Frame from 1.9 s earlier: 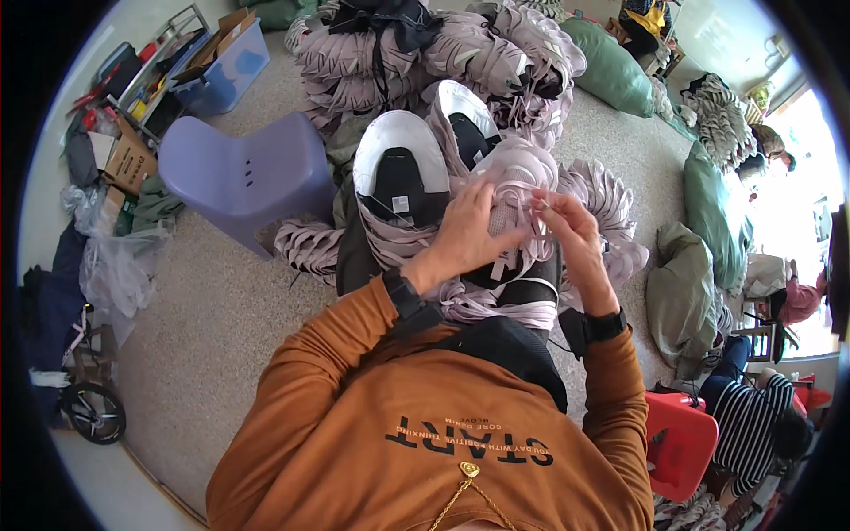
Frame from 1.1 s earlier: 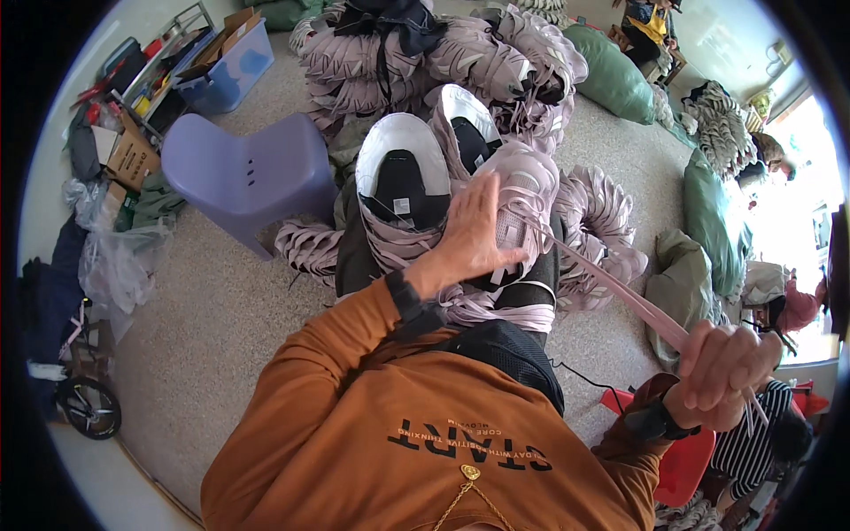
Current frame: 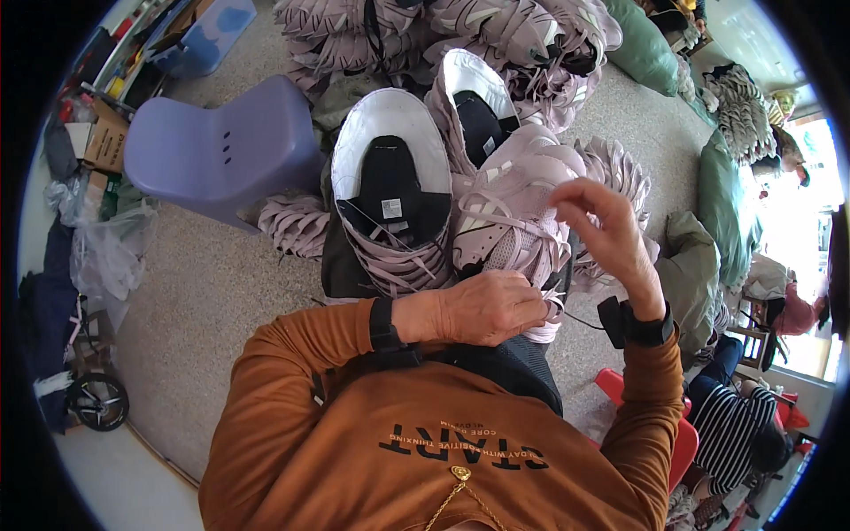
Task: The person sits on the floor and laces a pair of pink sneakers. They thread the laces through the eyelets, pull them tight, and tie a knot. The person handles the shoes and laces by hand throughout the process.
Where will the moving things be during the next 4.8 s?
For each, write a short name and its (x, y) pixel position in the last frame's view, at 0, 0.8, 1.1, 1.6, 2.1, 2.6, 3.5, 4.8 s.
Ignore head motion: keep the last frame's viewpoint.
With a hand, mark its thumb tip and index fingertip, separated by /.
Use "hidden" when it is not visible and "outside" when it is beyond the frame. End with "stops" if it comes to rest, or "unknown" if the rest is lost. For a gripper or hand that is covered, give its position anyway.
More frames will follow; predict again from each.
pink sneaker upper: (518, 202) (521, 211) (521, 214) (527, 212) (524, 211) (517, 212) (511, 216) (531, 223)
pink shoelace: (521, 236) (524, 248) (525, 249) (531, 247) (531, 254) (528, 252) (520, 308) (526, 273)
left hand: (533, 328)/(529, 318) (555, 384)/(533, 394) (554, 379)/(535, 385) (560, 351)/(549, 350) (561, 336)/(553, 325) (566, 339)/(553, 338) (522, 443)/(485, 449) (513, 282)/(510, 262)
right hand: (560, 213)/(555, 193) (573, 219)/(575, 200) (564, 265)/(565, 252) (585, 256)/(580, 239) (654, 338)/(632, 348) (516, 177)/(521, 156) (512, 165)/(518, 155) (540, 319)/(533, 316)

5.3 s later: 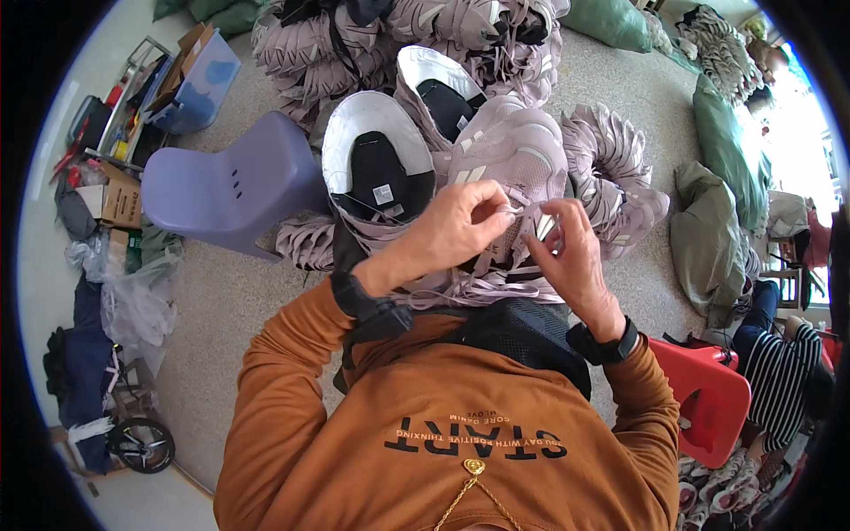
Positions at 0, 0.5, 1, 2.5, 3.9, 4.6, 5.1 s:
pink shoelace: (522, 219) (506, 212) (505, 216) (491, 195) (504, 192) (517, 193) (490, 199)
left hand: (510, 220)/(504, 221) (454, 185)/(442, 217) (475, 208)/(454, 215) (461, 198)/(442, 219) (364, 148)/(362, 134) (489, 186)/(462, 190) (501, 249)/(498, 230)
right hand: (534, 238)/(546, 207) (548, 267)/(545, 273) (524, 246)/(526, 246) (561, 146)/(542, 137) (744, 303)/(732, 318) (733, 301)/(729, 297) (663, 289)/(662, 288)

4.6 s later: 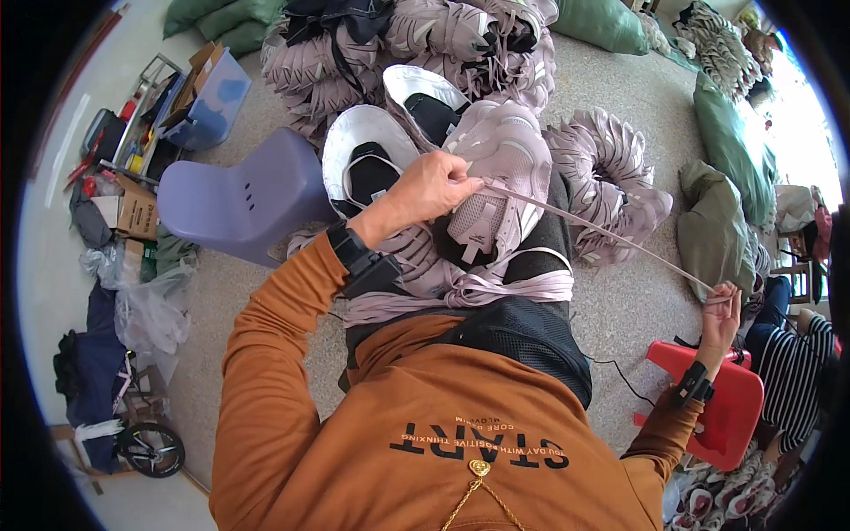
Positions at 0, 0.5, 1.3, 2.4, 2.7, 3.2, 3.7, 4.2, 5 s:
pink shoelace: (511, 195) (492, 206) (503, 194) (494, 200) (488, 196) (513, 197) (507, 201) (503, 203) (500, 226)
left hand: (480, 187)/(455, 192) (492, 245)/(488, 228) (517, 244)/(512, 205) (431, 213)/(442, 210) (417, 227)/(415, 223) (501, 217)/(497, 200) (481, 214)/(477, 208) (486, 218)/(480, 211) (330, 349)/(321, 350)
right hand: (740, 293)/(735, 289) (668, 286)/(668, 286) (538, 213)/(542, 212) (535, 222)/(546, 204) (533, 203)/(539, 198) (536, 220)/(540, 216) (518, 214)/(534, 221) (520, 232)/(524, 244) (525, 212)/(532, 199)

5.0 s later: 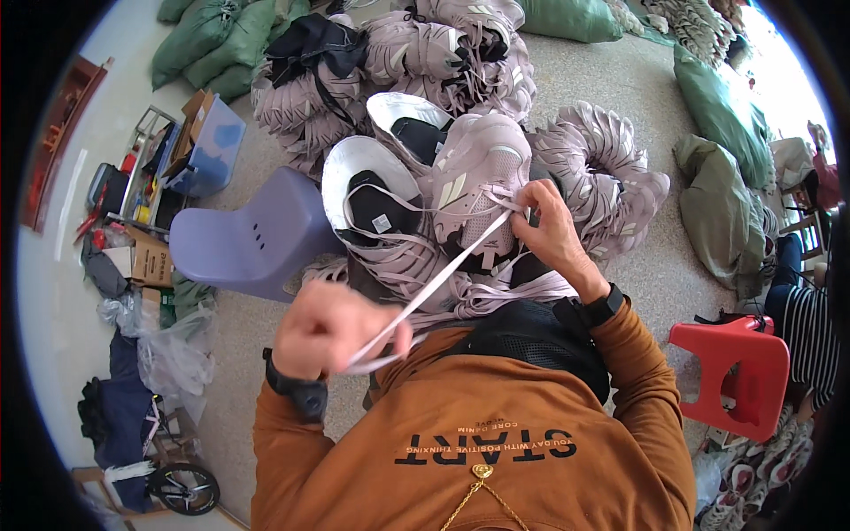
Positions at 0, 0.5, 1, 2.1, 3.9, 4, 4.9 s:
pink shoelace: (485, 232) (492, 204) (475, 203) (518, 194) (483, 194) (483, 194) (512, 212)
left hand: (341, 363)/(334, 367) (462, 224)/(463, 207) (442, 219)/(454, 193) (455, 187)/(449, 182) (463, 208)/(469, 180) (463, 208)/(469, 181) (459, 209)/(454, 203)
right hand: (519, 217)/(524, 202) (521, 221)/(520, 198) (494, 212)/(485, 186) (653, 192)/(641, 186) (503, 227)/(484, 204) (501, 226)/(484, 205) (613, 258)/(622, 263)

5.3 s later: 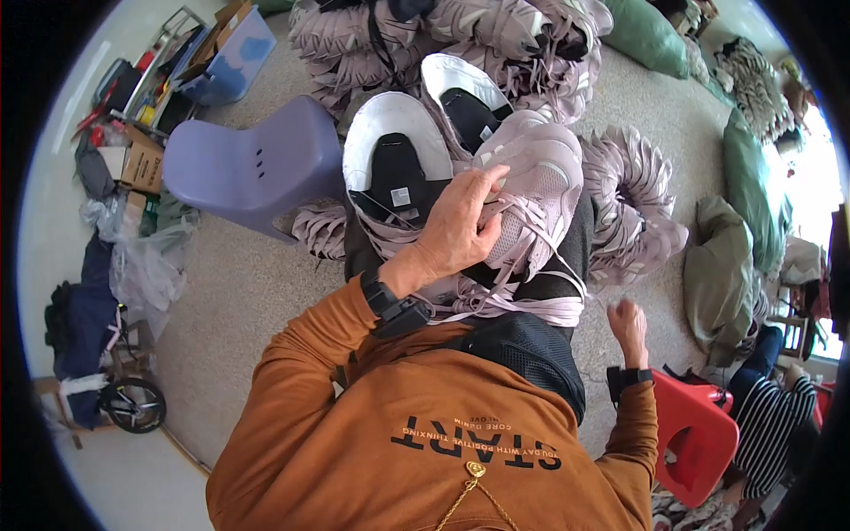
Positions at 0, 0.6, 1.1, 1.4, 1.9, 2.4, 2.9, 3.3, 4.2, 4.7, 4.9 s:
pink sneaker upper: (529, 190) (531, 184) (528, 184) (525, 185) (526, 186) (528, 185) (524, 191) (521, 192) (520, 196) (519, 197) (514, 203)
pink shoelace: (531, 223) (520, 231) (522, 237) (529, 233) (534, 227) (532, 225) (523, 229) (518, 231) (519, 238) (519, 239) (510, 242)
left hand: (496, 209)/(507, 187) (493, 238)/(490, 221) (491, 226)/(497, 211) (507, 259)/(504, 244) (508, 248)/(519, 238) (489, 267)/(506, 244) (442, 226)/(462, 214) (399, 203)/(417, 191) (384, 200)/(400, 186) (376, 184)/(386, 171) (444, 237)/(451, 223)
right hand: (614, 307)/(620, 311) (538, 262)/(546, 273) (555, 283)/(565, 288) (559, 267)/(558, 281) (576, 237)/(561, 252) (622, 252)/(610, 283) (669, 265)/(662, 295) (662, 276)/(657, 295) (670, 319)/(661, 324) (684, 325)/(676, 323) (695, 312)/(691, 309)

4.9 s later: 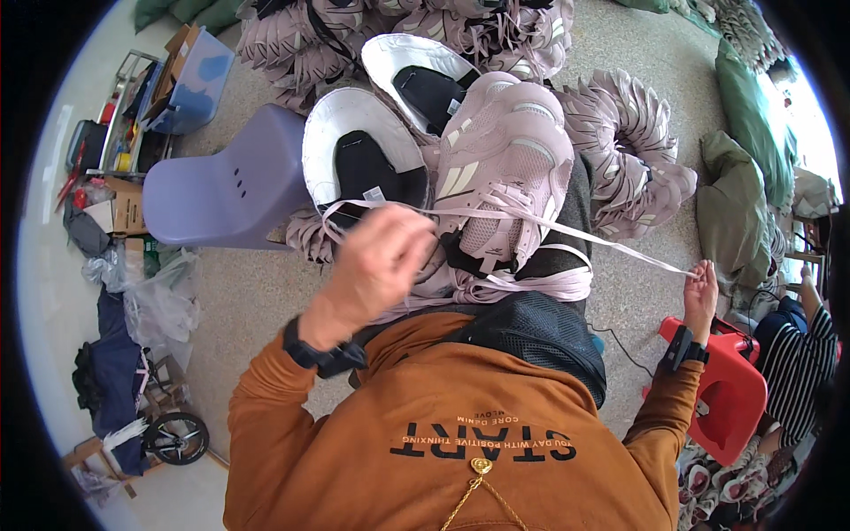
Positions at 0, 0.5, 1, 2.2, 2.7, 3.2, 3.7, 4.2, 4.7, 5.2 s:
pink shoelace: (509, 210) (512, 202) (512, 202) (508, 193) (509, 195) (497, 202) (509, 198) (502, 202) (507, 204) (489, 196)
left hand: (425, 235)/(429, 219) (526, 254)/(524, 224) (526, 255)/(526, 225) (534, 231)/(537, 224) (516, 240)/(521, 242) (410, 229)/(408, 216) (478, 224)/(490, 209) (404, 282)/(416, 278) (478, 241)/(474, 212) (453, 229)/(465, 207)
right hand: (711, 264)/(707, 261) (568, 242)/(557, 241) (551, 240)/(552, 243) (532, 244)/(553, 221) (544, 237)/(556, 216) (554, 206)/(554, 195) (542, 234)/(547, 228) (540, 228)/(548, 217) (535, 226)/(540, 195) (508, 190)/(498, 173)

